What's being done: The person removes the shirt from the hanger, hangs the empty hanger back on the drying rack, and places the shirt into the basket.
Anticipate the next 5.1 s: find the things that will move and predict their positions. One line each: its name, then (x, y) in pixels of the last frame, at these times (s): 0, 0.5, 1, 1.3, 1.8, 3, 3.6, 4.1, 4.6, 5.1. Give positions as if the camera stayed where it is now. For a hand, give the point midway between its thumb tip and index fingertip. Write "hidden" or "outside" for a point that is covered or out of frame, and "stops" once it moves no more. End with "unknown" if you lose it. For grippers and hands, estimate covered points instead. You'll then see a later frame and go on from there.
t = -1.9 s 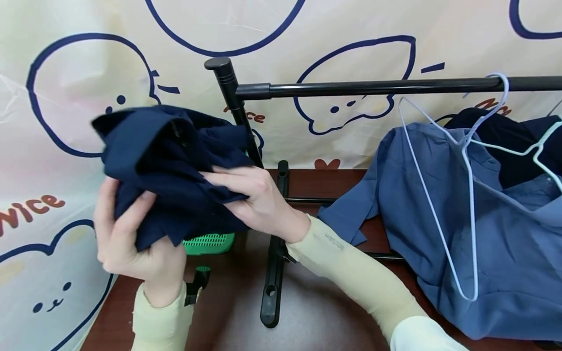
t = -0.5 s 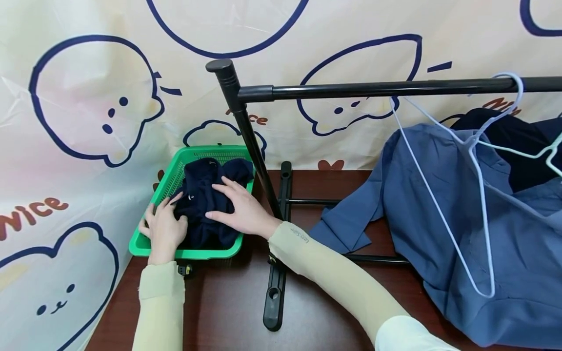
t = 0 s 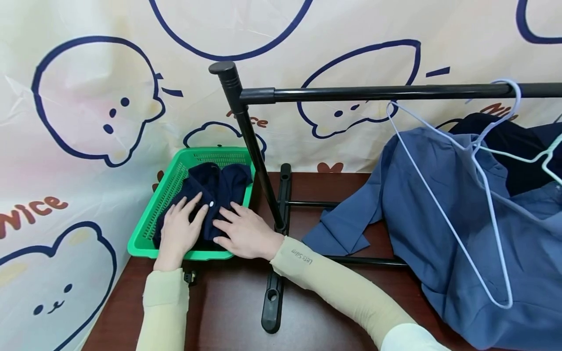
dark navy shirt: (207, 200) (205, 203) (205, 203) (206, 203) (193, 207) stops
left hand: (197, 197) (197, 207) (196, 207) (191, 199) (195, 162) (328, 105) (332, 100) (331, 91) unknown
right hand: (209, 230) (208, 235) (210, 228) (223, 223) (252, 213) (294, 208) (316, 205) (328, 206) (352, 204) (379, 204)

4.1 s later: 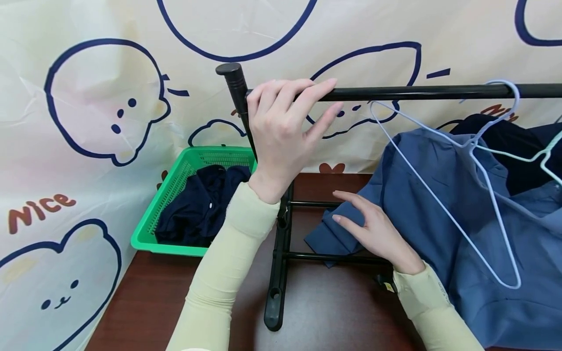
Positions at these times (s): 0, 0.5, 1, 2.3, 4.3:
right hand: (330, 205) (353, 203) (380, 203) (466, 199) unknown

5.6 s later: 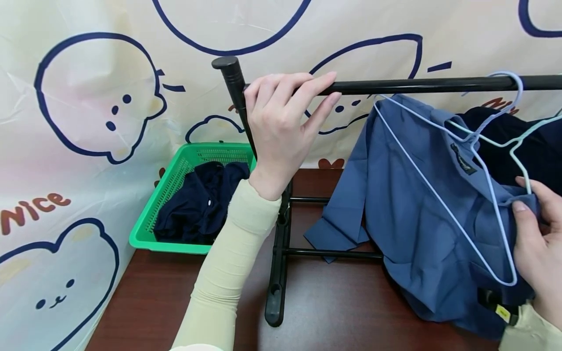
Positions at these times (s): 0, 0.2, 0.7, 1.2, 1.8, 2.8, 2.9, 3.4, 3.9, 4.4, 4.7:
blue collared shirt: (435, 213) (434, 212) (439, 200) (436, 211) (432, 224) (404, 234) (396, 235) (381, 230) (370, 233) (366, 233) (356, 235)
mint green wire hanger: (509, 151) (511, 149) (545, 134) (529, 149) (511, 166) (431, 187) (422, 185) (385, 186) (379, 185) (388, 186) (377, 187)
right hand: (518, 191) (519, 191) (544, 178) unknown

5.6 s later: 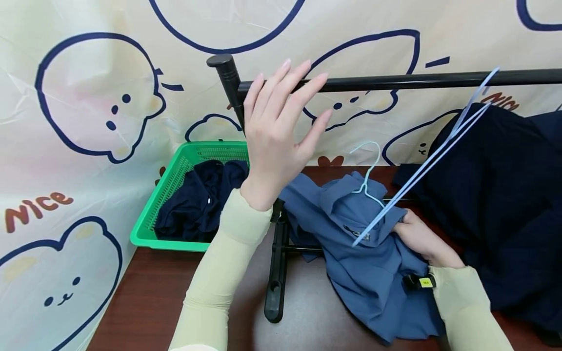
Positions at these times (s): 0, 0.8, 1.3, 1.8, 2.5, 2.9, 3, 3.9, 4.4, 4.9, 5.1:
blue collared shirt: (362, 249) (366, 256) (344, 259) (312, 252) (320, 259) (320, 259) (319, 259) (317, 259) (321, 254) (321, 250) (316, 247)
mint green wire hanger: (364, 193) (365, 214) (340, 212) (311, 206) (305, 204) (310, 201) (308, 201) (287, 204) (281, 203) (271, 202) (277, 203)
left hand: (320, 93) (313, 227) (280, 229) (256, 210) (256, 216) (260, 212) (267, 216) (273, 211) (267, 208) (265, 208) (271, 210)
right hand: (382, 227) (394, 236) (365, 230) (324, 221) (358, 220) (369, 220) (367, 220) (362, 220) (379, 214) (388, 211) (384, 207)

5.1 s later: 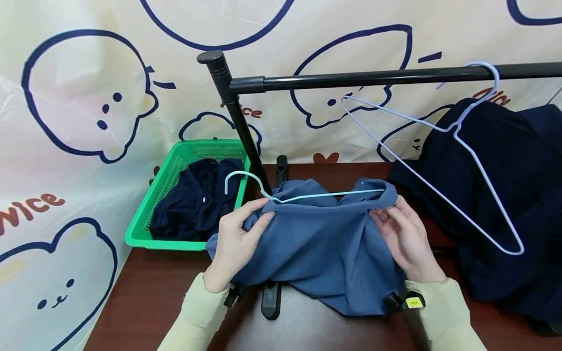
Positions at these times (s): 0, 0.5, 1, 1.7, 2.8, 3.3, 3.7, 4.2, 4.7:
blue collared shirt: (312, 244) (309, 245) (298, 260) (303, 267) stops
mint green wire hanger: (272, 201) (273, 197) (290, 200) (294, 207) (315, 215) (320, 216) (322, 216) (326, 221) (345, 221)
left hand: (265, 208) (262, 206) (279, 209) (279, 214) (300, 220) (305, 224) (308, 226) (306, 228) (303, 229)
right hand: (379, 203) (349, 212) (304, 219) (331, 225) (335, 211) (317, 213) (315, 212) (320, 211) (338, 204)

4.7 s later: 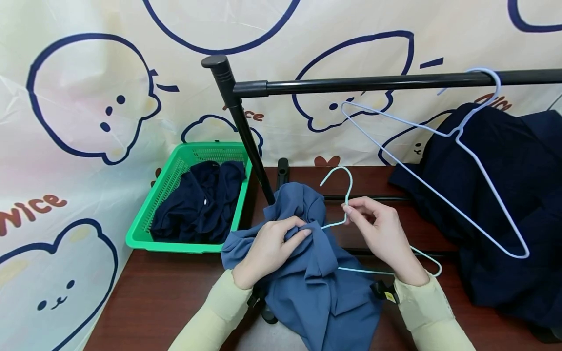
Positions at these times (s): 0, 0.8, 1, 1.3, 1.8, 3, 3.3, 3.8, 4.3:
mint green wire hanger: (346, 224) (379, 219) (385, 220) (395, 219) (410, 217) (433, 218) stops
left hand: (304, 232) (291, 227) (288, 225) (285, 220) (280, 209) (281, 188) (285, 167) (300, 136) (307, 94)
right hand: (339, 208) (372, 202) (379, 201) (389, 200) (403, 201) (428, 203) (428, 204) (428, 203) (431, 199)

